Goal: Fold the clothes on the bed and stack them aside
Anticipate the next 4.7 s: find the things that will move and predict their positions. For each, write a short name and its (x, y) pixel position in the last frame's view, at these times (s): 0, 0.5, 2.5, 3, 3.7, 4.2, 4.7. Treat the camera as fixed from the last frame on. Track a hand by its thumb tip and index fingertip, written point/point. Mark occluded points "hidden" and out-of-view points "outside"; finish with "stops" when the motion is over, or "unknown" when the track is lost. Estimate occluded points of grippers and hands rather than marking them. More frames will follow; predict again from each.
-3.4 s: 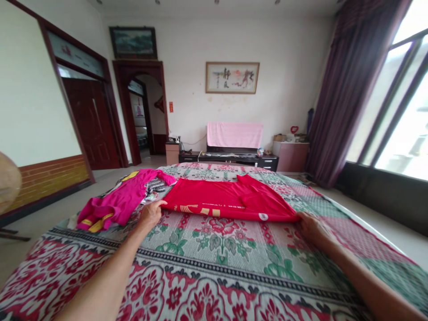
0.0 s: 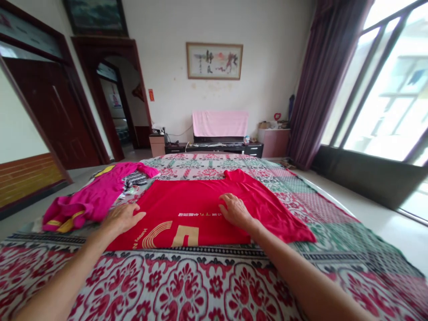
red T-shirt with gold print: (207, 214) (207, 214) (210, 219) (210, 222) (208, 218) (206, 220) (207, 224)
left hand: (143, 212)/(138, 210) (156, 201)/(150, 204) (159, 188)/(163, 188) (159, 188)/(163, 188) (159, 189)/(161, 189) (148, 196)/(151, 198) (146, 202)/(153, 201)

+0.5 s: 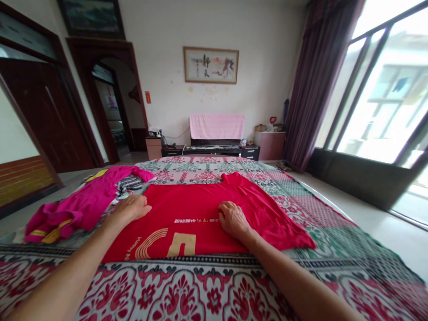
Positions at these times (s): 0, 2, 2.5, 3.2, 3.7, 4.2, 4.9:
red T-shirt with gold print: (204, 219) (207, 224) (207, 228) (205, 224) (203, 226) stops
left hand: (150, 207)/(144, 210) (154, 193)/(158, 192) (154, 193)/(158, 192) (154, 194)/(156, 194) (142, 201)/(145, 203) (140, 208)/(147, 207) (140, 209)/(148, 207)

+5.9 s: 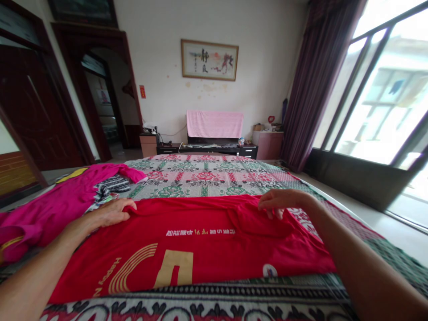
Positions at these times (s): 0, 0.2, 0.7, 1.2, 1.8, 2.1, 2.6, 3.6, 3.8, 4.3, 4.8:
left hand: (126, 216)/(135, 213) (126, 216)/(135, 213) (116, 215)/(125, 213) (120, 202)/(128, 197) (115, 208)/(122, 205) (111, 214)/(119, 214) (121, 205)/(126, 201) (191, 207)/(195, 207) (228, 216)/(236, 217) (235, 218)/(243, 221) (229, 222)/(241, 224)
right hand: (259, 209)/(263, 214) (255, 204)/(255, 207) (230, 207)/(226, 207) (230, 199)/(227, 201) (230, 204)/(227, 208) (230, 211)/(226, 212) (226, 209)/(225, 211) (271, 192)/(266, 191) (272, 197)/(267, 196) stops

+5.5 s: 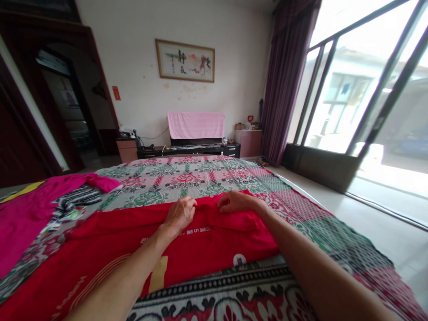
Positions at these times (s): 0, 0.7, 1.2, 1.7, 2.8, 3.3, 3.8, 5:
left hand: (193, 206)/(196, 207) (192, 202)/(195, 203) (199, 211)/(203, 214) (197, 215)/(204, 217) (192, 198)/(193, 196) (192, 210)/(196, 209) (166, 222)/(173, 217) (154, 228)/(159, 220)
right hand: (224, 209)/(220, 211) (226, 202)/(230, 209) (248, 203)/(255, 207) (255, 208)/(259, 209) (241, 190)/(237, 187) (214, 208)/(211, 207) (215, 213)/(210, 204) (234, 206)/(231, 196)

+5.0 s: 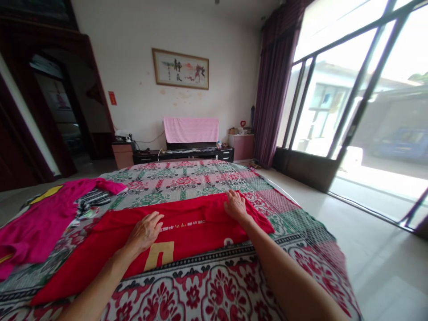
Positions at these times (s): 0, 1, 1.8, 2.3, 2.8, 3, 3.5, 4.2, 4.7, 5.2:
red T-shirt with gold print: (179, 230) (179, 230) (181, 230) (175, 230) (173, 229) (175, 227) (198, 223) (208, 221) (210, 223) (205, 223)
left hand: (160, 222)/(163, 217) (141, 217)/(143, 207) (84, 253)/(80, 252) (82, 252)/(82, 247) (87, 249)/(86, 249) (104, 240)/(104, 239) (153, 236)/(155, 238) (162, 220)/(162, 226) (142, 229)/(132, 244) (140, 235)/(133, 239)

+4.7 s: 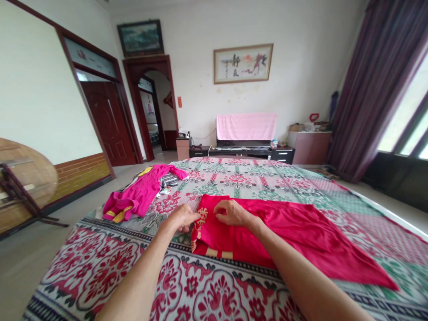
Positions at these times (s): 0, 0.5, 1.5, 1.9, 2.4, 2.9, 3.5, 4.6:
red T-shirt with gold print: (278, 235) (275, 234) (273, 233) (274, 231) (268, 231) (257, 228) (254, 228) (269, 230)
left hand: (202, 216)/(193, 226) (200, 221)/(194, 222) (195, 215)/(195, 215) (198, 217)/(190, 223) (200, 240)/(185, 239) (182, 231)/(176, 230) (209, 217)/(210, 218) (252, 232)/(249, 241)
right hand: (221, 215)/(214, 216) (210, 230)/(206, 230) (202, 225)/(198, 228) (208, 237)/(198, 242) (201, 198)/(204, 200) (192, 193)/(193, 194) (221, 182)/(223, 184) (243, 201)/(244, 195)

